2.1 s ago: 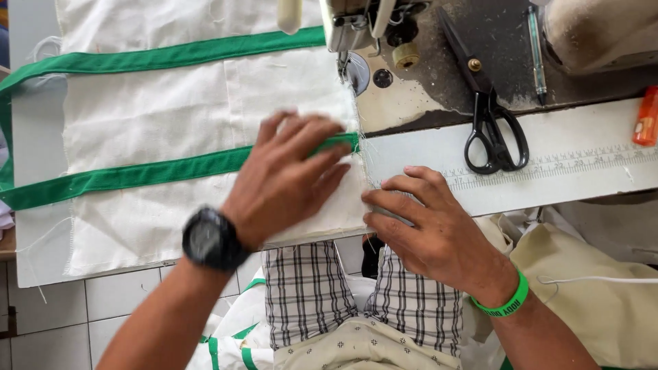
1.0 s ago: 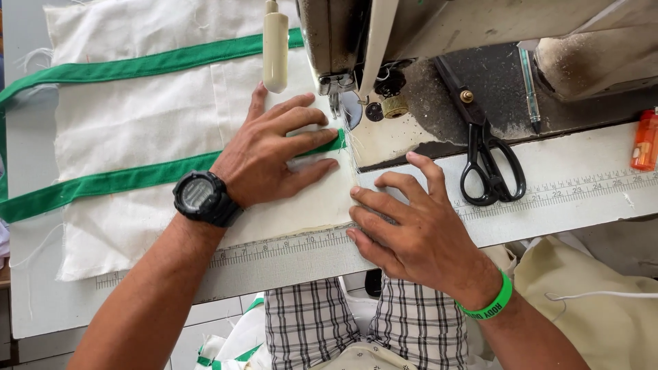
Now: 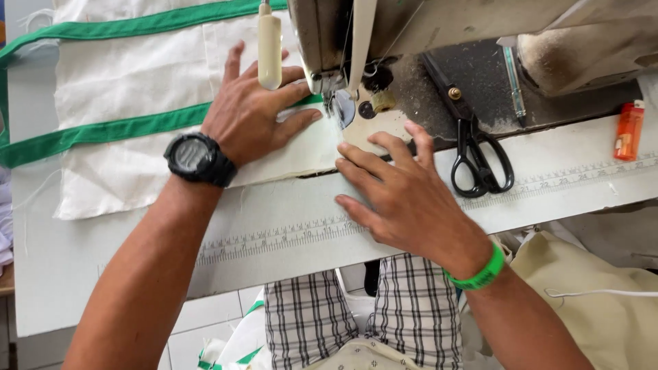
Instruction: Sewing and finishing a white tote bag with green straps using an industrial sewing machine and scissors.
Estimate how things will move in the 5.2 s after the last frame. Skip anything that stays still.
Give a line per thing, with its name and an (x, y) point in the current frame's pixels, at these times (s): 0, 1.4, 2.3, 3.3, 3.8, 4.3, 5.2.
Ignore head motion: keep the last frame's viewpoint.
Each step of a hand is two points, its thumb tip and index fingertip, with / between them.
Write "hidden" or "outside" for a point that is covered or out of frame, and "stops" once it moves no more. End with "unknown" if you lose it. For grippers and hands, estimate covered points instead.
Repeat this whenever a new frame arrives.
white tote bag with green straps: (190, 72) (185, 48) (184, 28) (178, 29) (175, 39) (162, 198) (212, 235)
left hand: (318, 114)/(310, 93) (317, 151)/(322, 131) (313, 120)/(321, 102) (309, 122)/(317, 103) (296, 116)/(305, 92) (236, 205)/(225, 191) (307, 347)/(309, 336)
right hand: (341, 197)/(340, 163) (347, 162)/(335, 126) unknown

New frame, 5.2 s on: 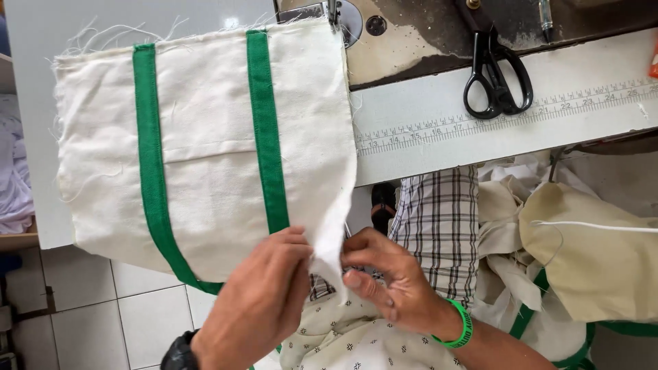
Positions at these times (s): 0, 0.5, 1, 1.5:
white tote bag with green straps: (211, 154) (200, 162) (205, 165) (194, 153)
left hand: (308, 265)/(310, 255) (240, 271)/(216, 237) (301, 298)/(330, 257) (142, 230)/(130, 196)
right hand: (348, 276)/(337, 269) (332, 247)/(336, 228) (351, 187)/(356, 172) (349, 180)/(347, 149)

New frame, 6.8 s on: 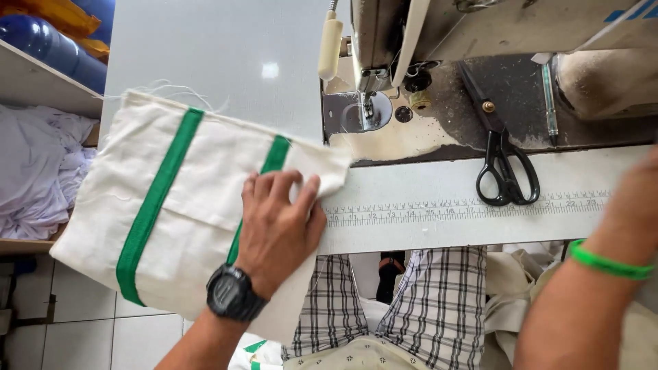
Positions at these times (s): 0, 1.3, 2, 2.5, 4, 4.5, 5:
white tote bag with green straps: (200, 211) (200, 207) (190, 210) (191, 286) (198, 191) (190, 197) (192, 191)
black tailor's scissors: (497, 132) (460, 199) (483, 169) (474, 171) (496, 157) (495, 175) (488, 204)
left hand: (313, 202)/(315, 177) (336, 228)/(338, 206) (323, 231)/(320, 228) (32, 330)/outside (285, 295)/(292, 219) (237, 268)/(253, 242) (242, 262)/(251, 230)

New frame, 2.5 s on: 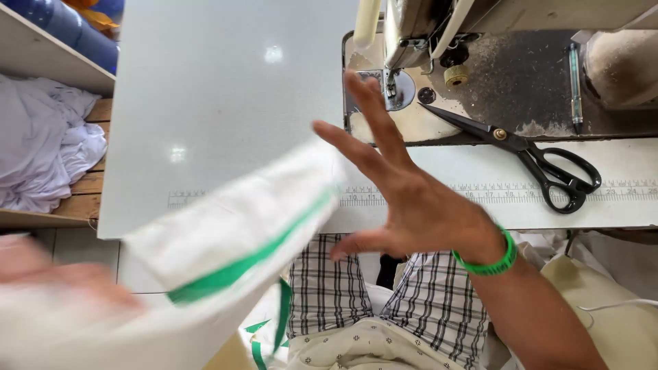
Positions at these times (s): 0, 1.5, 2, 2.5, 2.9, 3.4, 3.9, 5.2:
white tote bag with green straps: (211, 257) (219, 163) (215, 166) (218, 159) (210, 168) (217, 159) (220, 170) (229, 170)
black tailor's scissors: (519, 145) (520, 143) (520, 160) (514, 188) (490, 212) (438, 201) (447, 231) (419, 329)
left hand: (57, 289)/(18, 286) (301, 271)/(313, 195) (259, 240)/(276, 215) (264, 234)/(275, 202) (246, 217)/(246, 214) (305, 187)/(311, 186) (355, 231)/(346, 187) (364, 228)/(372, 220)
right hand: (330, 256)/(321, 139) (479, 136)/(481, 112) (485, 148)/(474, 130) (460, 170)/(465, 148) (417, 202)/(435, 176) (380, 182)/(397, 192) (382, 211)/(397, 220) (390, 279)/(399, 286)

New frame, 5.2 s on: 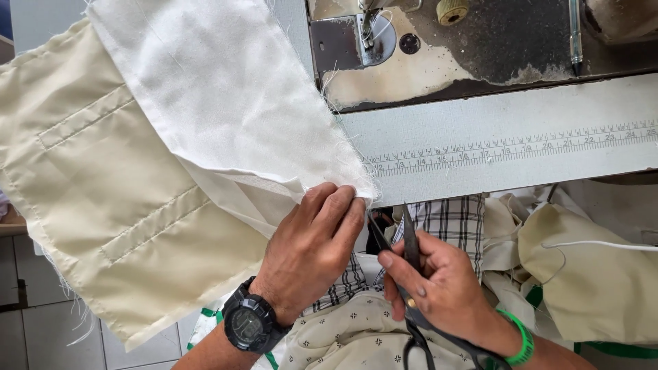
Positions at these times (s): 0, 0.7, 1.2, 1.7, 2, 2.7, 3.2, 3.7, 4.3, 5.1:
white tote bag with green straps: (175, 159) (181, 155) (181, 154) (180, 149) (182, 151) (178, 149) (182, 152) (184, 150) (182, 147) (189, 150)
black tailor's scissors: (419, 313) (409, 301) (388, 301) (363, 306) (359, 305) (365, 310) (365, 309) (368, 307) (366, 304) (432, 302)
left hand: (349, 209)/(357, 200) (343, 211)/(357, 197) (345, 207)/(363, 188) (343, 212)/(361, 191) (341, 218)/(361, 190) (345, 208)/(364, 188) (346, 205)/(368, 186) (349, 201)/(369, 186) (350, 205)/(369, 185) (372, 205)/(371, 190)
right hand: (382, 260)/(393, 266) (374, 238)/(382, 247) (369, 235)/(371, 244) (358, 237)/(356, 243) (361, 236)/(355, 242) (362, 239)/(359, 243) (365, 237)/(362, 242) (368, 234)/(363, 237) (369, 234)/(363, 239) (435, 245)/(432, 254)

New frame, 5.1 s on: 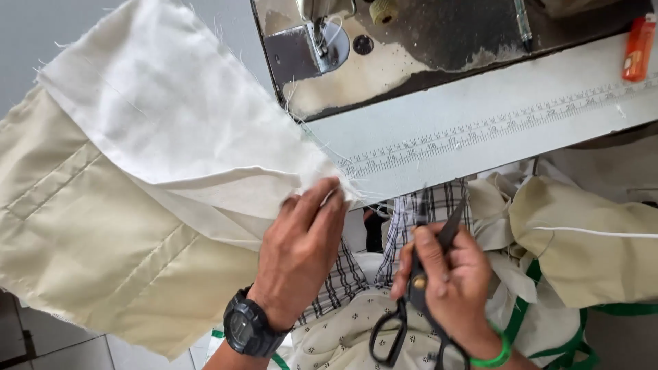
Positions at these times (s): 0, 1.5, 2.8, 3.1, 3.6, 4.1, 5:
black tailor's scissors: (421, 296) (476, 264) (461, 256) (456, 257) (485, 252) (476, 243) (465, 239)
left hand: (347, 210)/(343, 195) (347, 197)/(344, 195) (344, 209)/(345, 202) (337, 216)/(344, 203) (355, 191)/(356, 178) (361, 172)/(355, 176) (359, 168)/(355, 171)
right hand: (415, 239)/(415, 248) (418, 233)/(421, 228) (391, 242)/(406, 224) (383, 239)/(397, 218) (409, 223)/(429, 203) (413, 216)/(428, 202) (392, 210)/(410, 180)

